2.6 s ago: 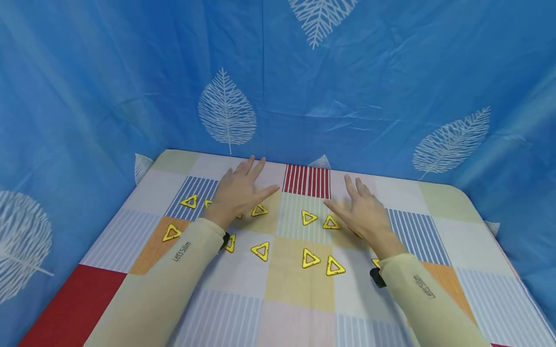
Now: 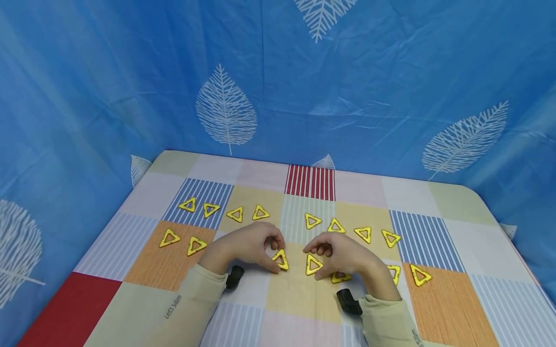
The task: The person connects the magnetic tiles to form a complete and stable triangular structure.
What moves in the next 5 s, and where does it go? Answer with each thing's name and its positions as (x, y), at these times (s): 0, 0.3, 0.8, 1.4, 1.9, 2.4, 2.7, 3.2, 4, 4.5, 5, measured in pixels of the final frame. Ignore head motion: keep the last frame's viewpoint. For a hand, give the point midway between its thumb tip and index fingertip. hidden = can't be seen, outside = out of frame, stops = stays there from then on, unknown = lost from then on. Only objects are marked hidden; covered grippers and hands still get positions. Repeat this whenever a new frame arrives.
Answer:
yellow and red triangular magnetic tile: (313, 264) (313, 264) (313, 264) (313, 265) (313, 265) (312, 263) (312, 258) (310, 255) (304, 256) (298, 256) (296, 258)
right hand: (311, 265) (313, 265) (313, 265) (313, 266) (314, 266) (313, 263) (314, 258) (309, 261) (302, 265) (296, 266) (295, 267)

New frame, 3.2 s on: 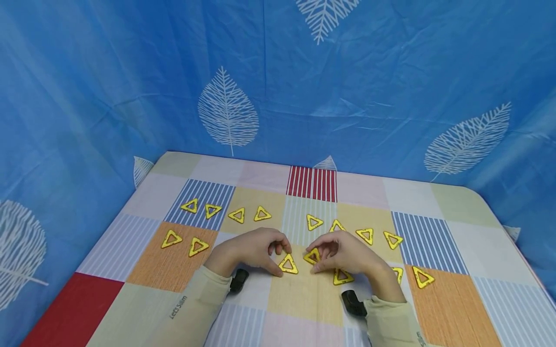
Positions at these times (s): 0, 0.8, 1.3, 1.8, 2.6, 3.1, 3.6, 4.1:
yellow and red triangular magnetic tile: (312, 256) (306, 258) (299, 258) stops
left hand: (288, 267) (289, 264) (289, 264) (289, 265) (263, 215) (250, 214) (241, 216) (239, 217)
right hand: (311, 262) (304, 266) (297, 267) stops

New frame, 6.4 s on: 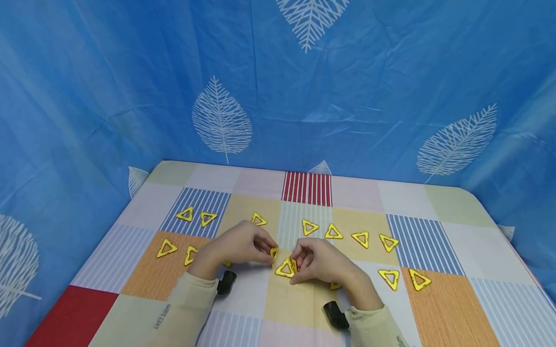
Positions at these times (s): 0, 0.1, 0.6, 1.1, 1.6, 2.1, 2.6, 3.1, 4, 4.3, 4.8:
yellow and red triangular magnetic tile: (274, 253) (276, 255) (282, 258) (285, 259) stops
left hand: (277, 258) (279, 261) (284, 262) (285, 262) (286, 264) (286, 265) (283, 268) (279, 257) (254, 224) (257, 223) (261, 224)
right hand: (294, 273) (294, 273) (294, 272) (293, 271) (292, 271) (291, 270) (289, 269) (292, 269) (284, 269) stops

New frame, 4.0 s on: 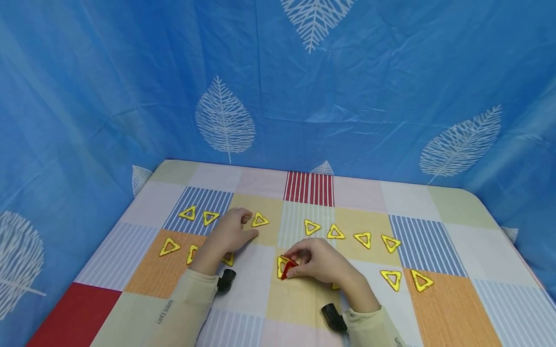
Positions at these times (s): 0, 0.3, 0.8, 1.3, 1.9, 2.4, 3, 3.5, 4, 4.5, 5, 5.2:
yellow and red triangular magnetic tile: (283, 267) (283, 268) (284, 267) (283, 267) (283, 267) (283, 267) (282, 270) (284, 269) (282, 268) (275, 256) (257, 235) (253, 233)
yellow and red triangular magnetic tile: (289, 268) (288, 269) (289, 268) (289, 268) (288, 268) (289, 268) (288, 269) (291, 266) (289, 267) (281, 255) (262, 234) (257, 232)
yellow and red triangular magnetic tile: (288, 259) (288, 260) (289, 260) (288, 260) (288, 260) (288, 260) (288, 261) (288, 261) (287, 258) (278, 248) (259, 228) (255, 226)
yellow and red triangular magnetic tile: (260, 221) (260, 221) (261, 223) (261, 223) (266, 242) (280, 266) (282, 266) (284, 264) (281, 262) (272, 251) (253, 229) (249, 227)
left hand: (256, 223) (259, 222) (263, 224) (262, 224) (270, 242) (279, 266) (285, 270) (290, 269) (289, 267) (282, 255) (262, 231) (256, 228)
right hand: (286, 269) (285, 269) (286, 269) (286, 269) (286, 269) (286, 269) (288, 271) (290, 272) (293, 271) (319, 269) (336, 278) (336, 281)

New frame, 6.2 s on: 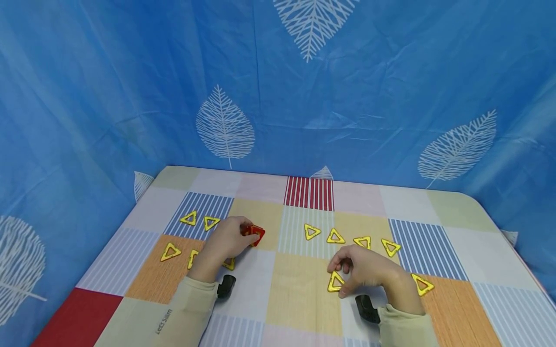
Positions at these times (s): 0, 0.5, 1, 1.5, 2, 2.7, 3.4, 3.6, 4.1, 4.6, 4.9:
yellow and red triangular magnetic tile: (335, 282) (333, 281) (333, 281) (317, 283) (291, 282) (285, 282) stops
right hand: (337, 286) (335, 285) (336, 283) (320, 285) (295, 285) (289, 287) (290, 282) (297, 275) (323, 258) (339, 242) (340, 243)

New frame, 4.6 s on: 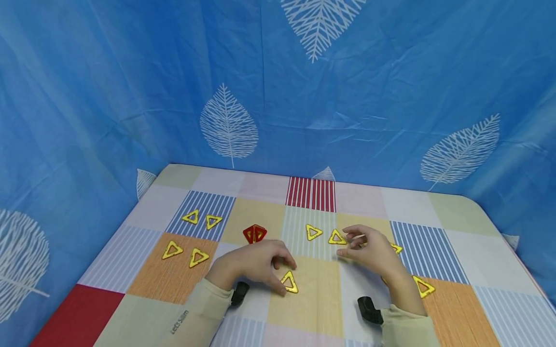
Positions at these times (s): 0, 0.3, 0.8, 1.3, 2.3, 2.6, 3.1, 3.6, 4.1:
yellow and red triangular magnetic tile: (337, 238) (337, 238) (337, 238) (334, 240) (334, 237) (333, 245) (328, 251) (325, 251) (319, 254)
right hand: (341, 243) (342, 243) (342, 243) (342, 245) (340, 237) (339, 244) (331, 249) (325, 252) (321, 253)

